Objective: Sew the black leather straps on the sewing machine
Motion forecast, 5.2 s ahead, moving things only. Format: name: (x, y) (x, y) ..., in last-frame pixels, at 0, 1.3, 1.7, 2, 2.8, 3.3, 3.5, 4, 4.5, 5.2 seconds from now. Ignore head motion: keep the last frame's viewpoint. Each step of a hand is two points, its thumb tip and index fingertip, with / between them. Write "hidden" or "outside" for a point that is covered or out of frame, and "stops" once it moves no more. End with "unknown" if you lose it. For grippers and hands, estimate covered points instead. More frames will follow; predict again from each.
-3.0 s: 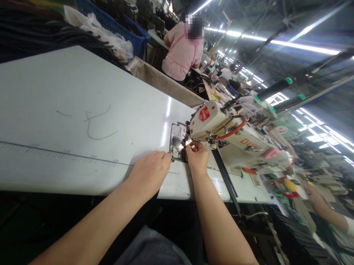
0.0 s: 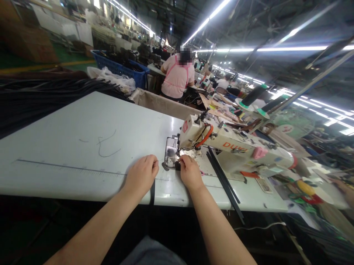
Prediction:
black leather strap: (153, 193) (164, 199) (165, 197) (159, 202) (150, 199) (147, 200) (146, 200) stops
black leather strap: hidden hidden hidden hidden (217, 172) (200, 166) (214, 165) (189, 181) (182, 180) (181, 176)
pink thread snips: (206, 174) (206, 174) (206, 174) (206, 174) (206, 174) (198, 170) (210, 170) (213, 168) stops
left hand: (155, 162)/(154, 165) (169, 187)/(172, 173) (173, 185)/(173, 173) (162, 178)/(170, 168) (156, 167)/(164, 161) (165, 165)/(167, 156) (173, 167)/(167, 155) (168, 160)/(166, 151) (169, 163)/(169, 150) (169, 162)/(168, 153)
right hand: (183, 161)/(177, 160) (218, 184)/(217, 179) (225, 186)/(226, 181) (226, 185)/(224, 182) (220, 183)/(217, 182) (196, 169)/(199, 170) (208, 172)/(209, 170) (190, 189)/(186, 176) (182, 183)/(177, 174) (180, 180)/(177, 170)

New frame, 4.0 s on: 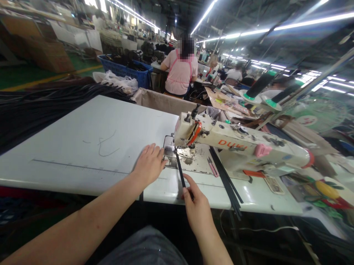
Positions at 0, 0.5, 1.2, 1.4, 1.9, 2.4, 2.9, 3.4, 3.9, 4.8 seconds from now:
black leather strap: (141, 197) (141, 197) (141, 198) (141, 197) (141, 197) (157, 167) (144, 185) (145, 182) (144, 180) (145, 175)
black leather strap: (183, 180) (176, 178) (176, 174) (177, 176) (175, 170) (176, 159) (175, 156) (174, 145) (174, 126) (171, 121)
left hand: (166, 159)/(164, 150) (167, 161)/(167, 148) (166, 160)/(165, 152) (166, 160)/(165, 152) (164, 159)/(165, 151) (153, 171)/(152, 171) (159, 142)/(157, 147) (158, 137)/(156, 141) (158, 137)/(155, 141) (161, 136)/(163, 135)
right hand: (185, 188)/(183, 175) (177, 182)/(174, 172) (177, 179)/(175, 169) (174, 181)/(175, 169) (175, 179)/(176, 168) (176, 180)/(175, 166) (177, 179)/(175, 164) (178, 174)/(175, 161) (178, 171)/(176, 155) (222, 174)/(228, 173)

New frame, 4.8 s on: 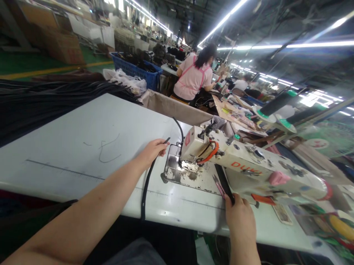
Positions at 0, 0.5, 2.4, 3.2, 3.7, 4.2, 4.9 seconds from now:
black leather strap: (145, 188) (149, 189) (179, 193) (179, 179) (179, 165) (179, 144) (179, 145)
black leather strap: (181, 131) (181, 131) (168, 157) (162, 161) (159, 161) (156, 180) (158, 191)
left hand: (167, 146)/(169, 144) (163, 150)/(170, 148) (180, 152)/(182, 148) (175, 138)/(174, 141) (170, 131)/(173, 139) (164, 154)/(171, 151) (167, 174)/(167, 173)
right hand: (228, 194)/(233, 193) (232, 193)/(229, 193) (180, 201)/(178, 188) (180, 200)/(179, 184) (181, 193)/(178, 179) (180, 187)/(179, 169) (173, 193)/(171, 186)

